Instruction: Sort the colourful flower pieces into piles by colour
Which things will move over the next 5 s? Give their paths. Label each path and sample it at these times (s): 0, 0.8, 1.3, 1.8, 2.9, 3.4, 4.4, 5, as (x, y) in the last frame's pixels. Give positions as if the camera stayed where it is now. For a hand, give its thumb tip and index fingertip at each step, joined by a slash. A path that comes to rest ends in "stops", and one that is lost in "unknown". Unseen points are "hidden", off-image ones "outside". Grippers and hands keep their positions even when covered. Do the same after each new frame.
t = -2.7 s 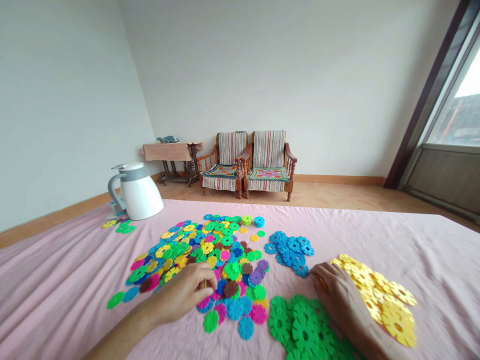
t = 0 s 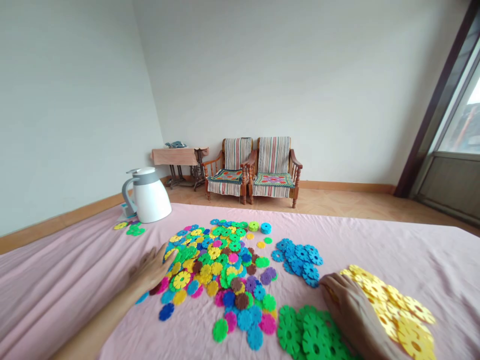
heap of mixed-colour flower pieces: (214, 270) (216, 273) (218, 276) (220, 276) (228, 277) stops
green flower piece: hidden hidden hidden hidden hidden hidden (229, 256) (329, 331)
right hand: (323, 288)/(321, 295) (322, 290)/(319, 293) (323, 290)/(319, 294) (320, 289)/(319, 298) (321, 289)/(318, 295) (321, 289)/(320, 296) (325, 282)/(321, 285) (333, 278)/(329, 278)

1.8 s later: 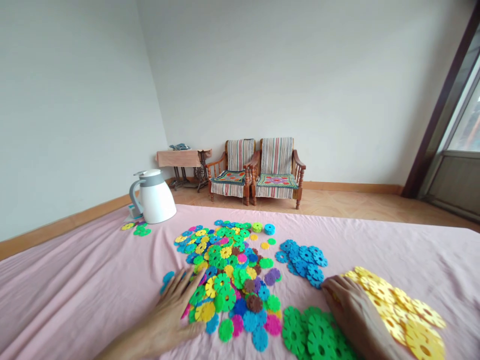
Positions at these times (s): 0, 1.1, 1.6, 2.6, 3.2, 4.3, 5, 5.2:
heap of mixed-colour flower pieces: (225, 275) (234, 276) stops
green flower piece: hidden hidden hidden (234, 256) (335, 331) hidden hidden hidden
green flower piece: hidden (257, 288) (257, 288) (257, 288) (257, 288) (301, 331) (296, 330) hidden
yellow flower piece: hidden (250, 286) (250, 286) (250, 286) (250, 286) (250, 286) (255, 294) (275, 294)
left hand: (201, 324)/(203, 272) (232, 261)/(244, 246) (236, 252)/(242, 250) (243, 259)/(243, 259) (347, 354)/(351, 339) (297, 324)/(303, 329) (254, 296)/(261, 294) (276, 290)/(277, 288)
right hand: (325, 290)/(324, 299) (326, 290)/(323, 296) (326, 290)/(325, 297) (330, 283)/(326, 286) (338, 279)/(334, 279) (336, 280)/(331, 283) (333, 282)/(328, 283) (322, 288)/(313, 284)

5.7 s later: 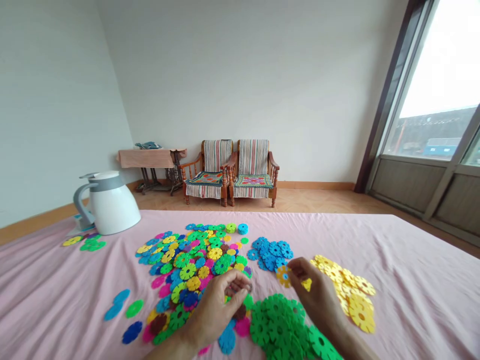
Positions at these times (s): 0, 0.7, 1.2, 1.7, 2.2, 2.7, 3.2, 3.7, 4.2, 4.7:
yellow flower piece: (284, 276) (298, 280) hidden hidden hidden hidden hidden hidden hidden hidden
green flower piece: (223, 264) (223, 264) (223, 264) (219, 264) (278, 311) (276, 307) hidden hidden hidden hidden
left hand: (250, 291)/(251, 291) (202, 282)/(206, 285) (214, 277)/(218, 270) (219, 260)/(224, 261) (282, 320)/(289, 320) (234, 264)/(233, 257) (238, 267)/(241, 272) (247, 284)/(255, 285) (212, 270)/(213, 269) (232, 259)/(233, 266)
right hand: (291, 272)/(289, 272) (296, 280)/(294, 276) (303, 271)/(301, 266) (307, 268)/(305, 267) (308, 270)/(304, 269) (308, 269)/(305, 272) (307, 270)/(305, 276) stops

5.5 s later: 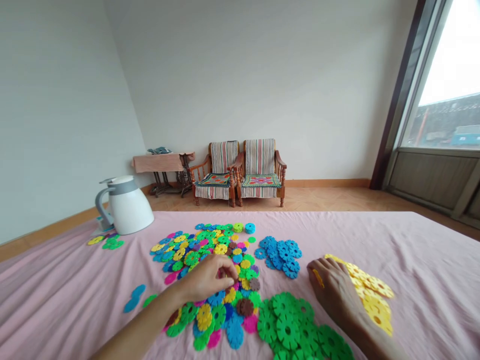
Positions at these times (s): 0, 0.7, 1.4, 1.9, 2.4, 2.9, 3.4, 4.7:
blue flower piece: hidden (214, 265) (266, 227) hidden hidden hidden hidden hidden
left hand: (231, 282)/(237, 284) (218, 267)/(222, 268) (253, 254)/(255, 254) (225, 261)/(227, 261) (234, 232)/(237, 233) (241, 223)/(245, 223) (248, 221)/(246, 219) (254, 232)/(254, 224)

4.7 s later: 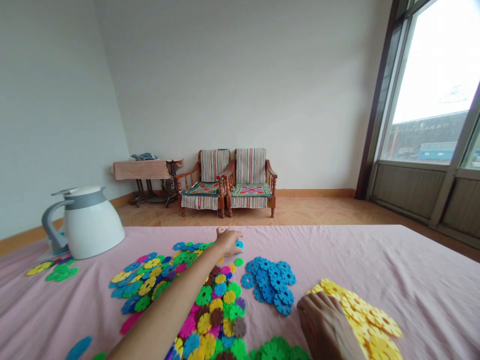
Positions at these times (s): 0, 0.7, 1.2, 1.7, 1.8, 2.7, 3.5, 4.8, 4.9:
lime green flower piece: hidden hidden hidden hidden hidden (189, 300) (192, 301) (225, 245) (225, 245)
left hand: (242, 253)/(243, 243) (223, 257)/(225, 244) (148, 321)/(155, 314) (173, 321)/(180, 310) (178, 318)/(182, 307) (189, 307)/(194, 289) (196, 307)/(196, 301) (225, 250)/(229, 236) (226, 250)/(228, 237)

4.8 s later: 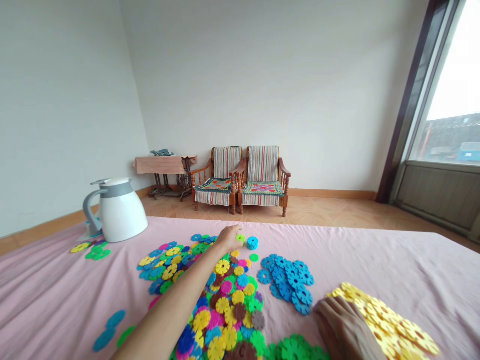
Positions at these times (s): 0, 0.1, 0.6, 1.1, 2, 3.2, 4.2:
lime green flower piece: hidden hidden hidden hidden (206, 274) (239, 238) (238, 242)
left hand: (240, 244)/(243, 231) (241, 244)/(243, 232) (228, 252)/(235, 243) (160, 352)/(201, 319) (203, 280)/(212, 265) (241, 236)/(240, 233) (196, 300)/(204, 286)

